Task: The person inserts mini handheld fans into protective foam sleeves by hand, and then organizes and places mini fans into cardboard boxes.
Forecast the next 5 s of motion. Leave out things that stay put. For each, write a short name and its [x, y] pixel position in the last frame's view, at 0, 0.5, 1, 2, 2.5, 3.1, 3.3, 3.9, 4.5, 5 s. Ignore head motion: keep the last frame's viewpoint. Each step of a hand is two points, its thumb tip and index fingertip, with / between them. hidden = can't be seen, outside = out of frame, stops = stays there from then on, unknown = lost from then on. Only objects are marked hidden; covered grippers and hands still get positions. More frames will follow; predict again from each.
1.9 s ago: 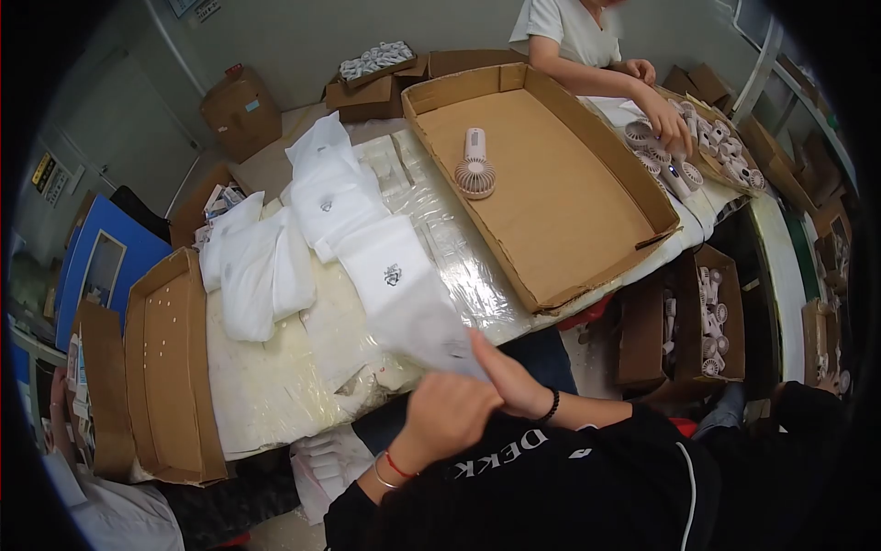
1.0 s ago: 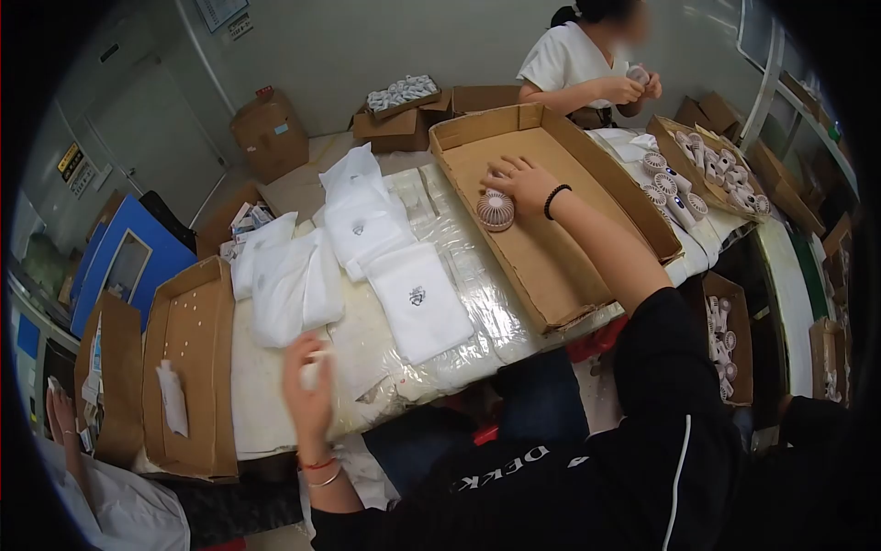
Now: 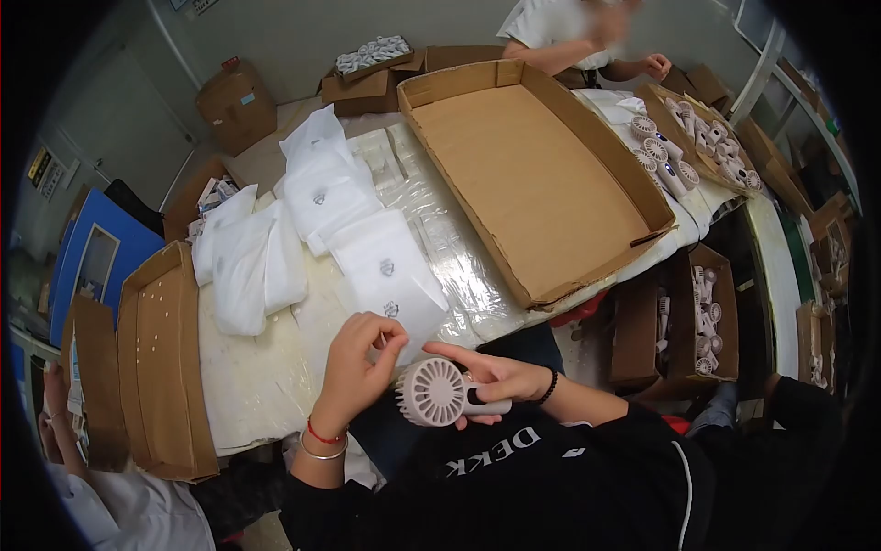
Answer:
pink mini handheld fan: [449, 394] [458, 351] [466, 328] [155, 385] hidden hidden hidden hidden hidden hidden
white foam sleeve: [395, 306] [400, 305] [460, 315] [156, 382] hidden hidden hidden hidden hidden hidden
pink mini handheld fan: hidden hidden hidden hidden [556, 122] [524, 119] [557, 130] [462, 388] [471, 339] [443, 327]
white foam sleeve: hidden [389, 267] [389, 267] [389, 267] [389, 267] [389, 267] [389, 272] [413, 297] [426, 308] [437, 321]
left hand: [404, 340]/[397, 339] [428, 367]/[427, 363] [483, 395]/[486, 385] [307, 343]/[298, 326] [449, 329]/[449, 323] [390, 330]/[389, 322] [399, 322]/[395, 312] [421, 333]/[415, 330] [462, 362]/[462, 358] [483, 383]/[461, 345]
right hand: [471, 390]/[426, 346] [480, 341]/[442, 340] [488, 312]/[457, 305] [493, 408]/[465, 393] [605, 238]/[583, 217] [533, 152]/[529, 132] [569, 153]/[546, 137] [482, 377]/[430, 360] [485, 324]/[445, 334] [462, 355]/[439, 330]

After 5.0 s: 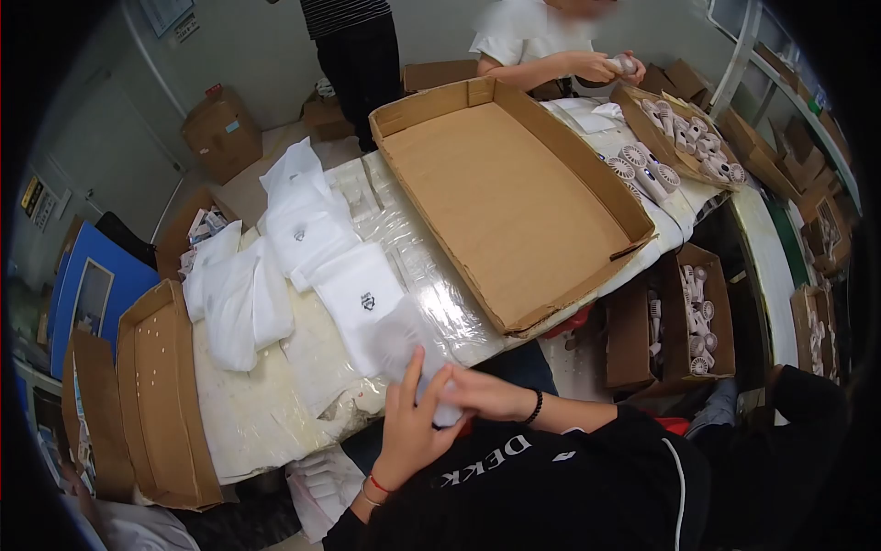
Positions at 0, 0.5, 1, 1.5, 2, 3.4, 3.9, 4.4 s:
pink mini handheld fan: [416, 361] [162, 381] [152, 387] hidden hidden hidden hidden hidden
white foam sleeve: [412, 354] [161, 378] [152, 387] hidden hidden hidden hidden hidden
pink mini handheld fan: hidden hidden [480, 154] [488, 136] [495, 359] [440, 401] [445, 385] [442, 370]
white foam sleeve: [361, 296] [361, 296] [361, 296] [367, 304] [366, 307] [380, 328] [408, 330] [391, 361]
left hand: [464, 408]/[439, 374] [175, 377]/[157, 365] [386, 362]/[384, 349] [383, 357]/[379, 346] [385, 349]/[377, 344] [401, 364]/[394, 364] [405, 390]/[398, 386] [446, 388]/[442, 385]
right hand: [440, 383]/[419, 359] [468, 451]/[433, 437] [507, 175]/[495, 143] [491, 161]/[487, 153] [486, 406]/[465, 345] [461, 408]/[418, 361] [464, 371]/[422, 366] [449, 360]/[433, 340]

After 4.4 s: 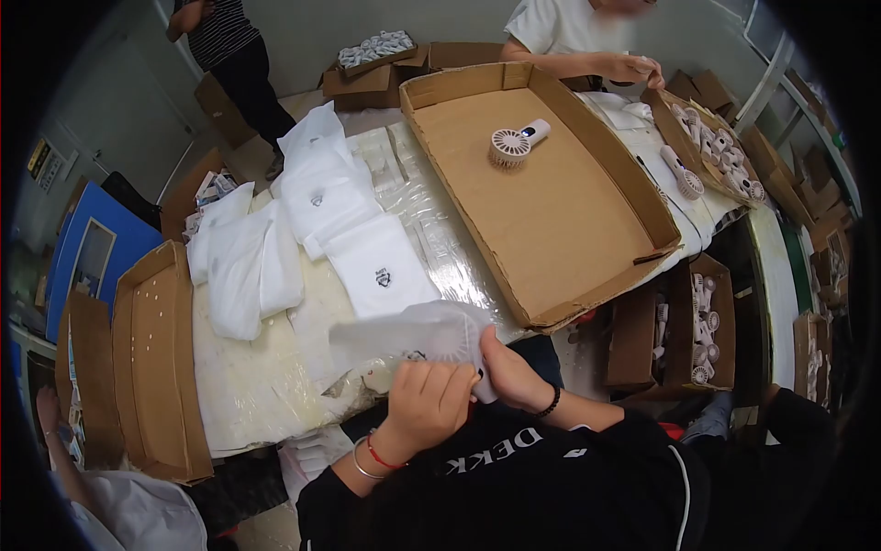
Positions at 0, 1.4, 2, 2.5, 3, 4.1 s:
pink mini handheld fan: [518, 143] [529, 143] [527, 354] [447, 394] [463, 360] [380, 370]
white foam sleeve: [381, 269] [381, 269] [380, 285] [397, 320] [404, 324] [365, 359]
left hand: [467, 373]/[463, 370] [353, 346]/[354, 338] [398, 322]/[385, 318] [412, 363]/[404, 360] [456, 366]/[450, 362] [420, 398]/[400, 370]
right hand: [470, 343]/[453, 320] [540, 164]/[536, 133] [539, 383]/[494, 305] [472, 384]/[418, 375] [484, 336]/[450, 366] [435, 412]/[410, 376]

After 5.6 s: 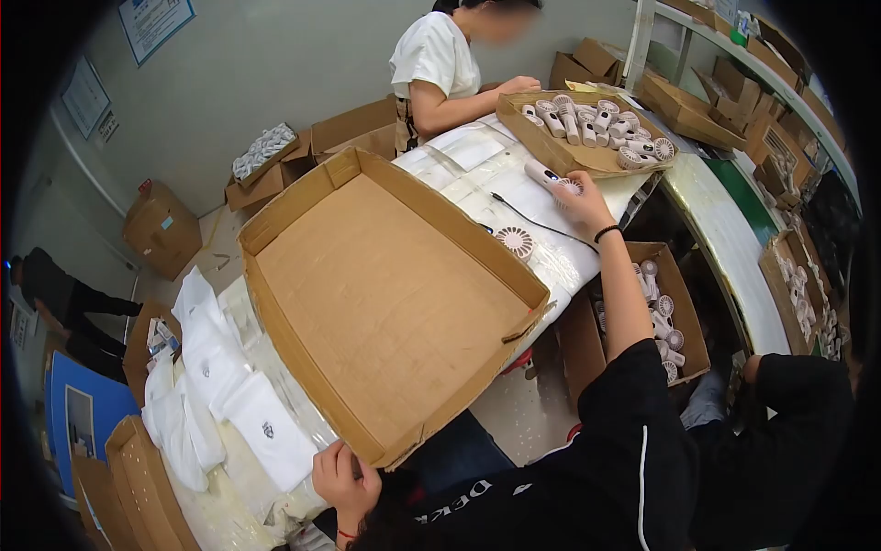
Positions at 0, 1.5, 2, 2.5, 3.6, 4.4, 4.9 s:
pink mini handheld fan: [556, 183] [470, 169] [470, 169] [470, 169] [470, 169] hidden hidden
small cardboard tray of fans: [588, 134] [586, 135] [582, 174] [579, 192] stops
pink mini handheld fan: hidden hidden [558, 174] [558, 174] [558, 174] [565, 178] [594, 203]
right hand: [559, 185]/[571, 175] [550, 163]/[562, 154] [627, 244]/[633, 242] [636, 240]/[623, 228] [565, 180]/[545, 183] [571, 190]/[560, 189] [614, 220]/[612, 206]

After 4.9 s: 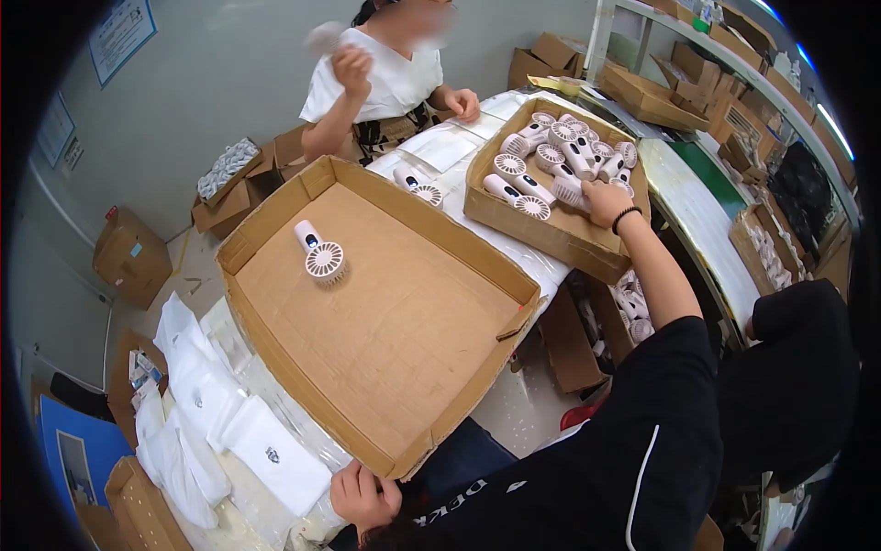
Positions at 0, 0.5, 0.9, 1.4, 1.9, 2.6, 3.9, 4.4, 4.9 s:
pink mini handheld fan: [577, 196] [581, 212] stops
right hand: [590, 209]/[588, 196] [613, 230]/[609, 231] [610, 227]/[599, 224] [596, 203]/[586, 194] [572, 175]/[572, 176] [584, 157]/[575, 151] [592, 198]/[598, 196] [601, 187]/[589, 182] [581, 161]/[582, 164]

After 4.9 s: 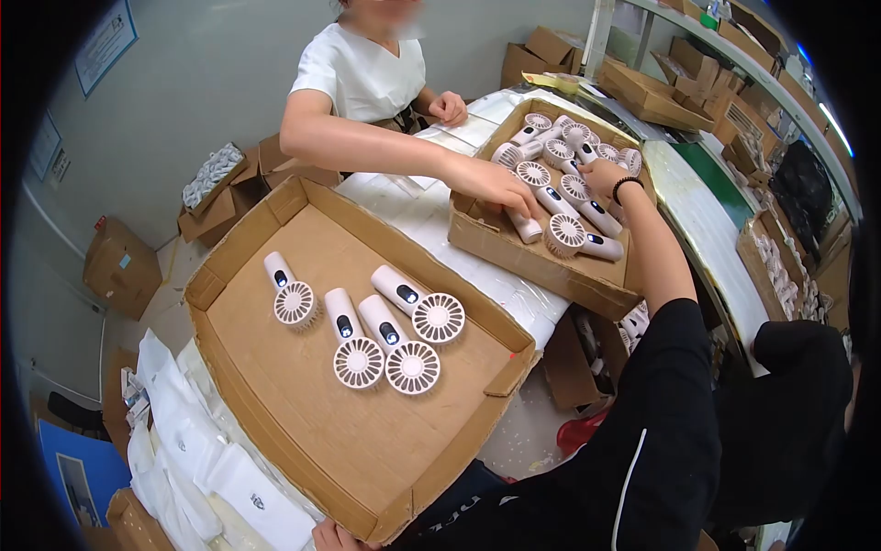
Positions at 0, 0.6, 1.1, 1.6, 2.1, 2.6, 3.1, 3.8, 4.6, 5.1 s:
pink mini handheld fan: [580, 142] [580, 142] [574, 133] [508, 217] stops
right hand: [583, 172]/[584, 174] [593, 178]/[582, 181] [575, 145]/[582, 140] [532, 220]/[526, 219] [546, 227]/[522, 231] [614, 170]/[601, 163] [640, 209]/[628, 206] [636, 208]/[620, 203] [550, 158]/[541, 154] [547, 159]/[547, 159]

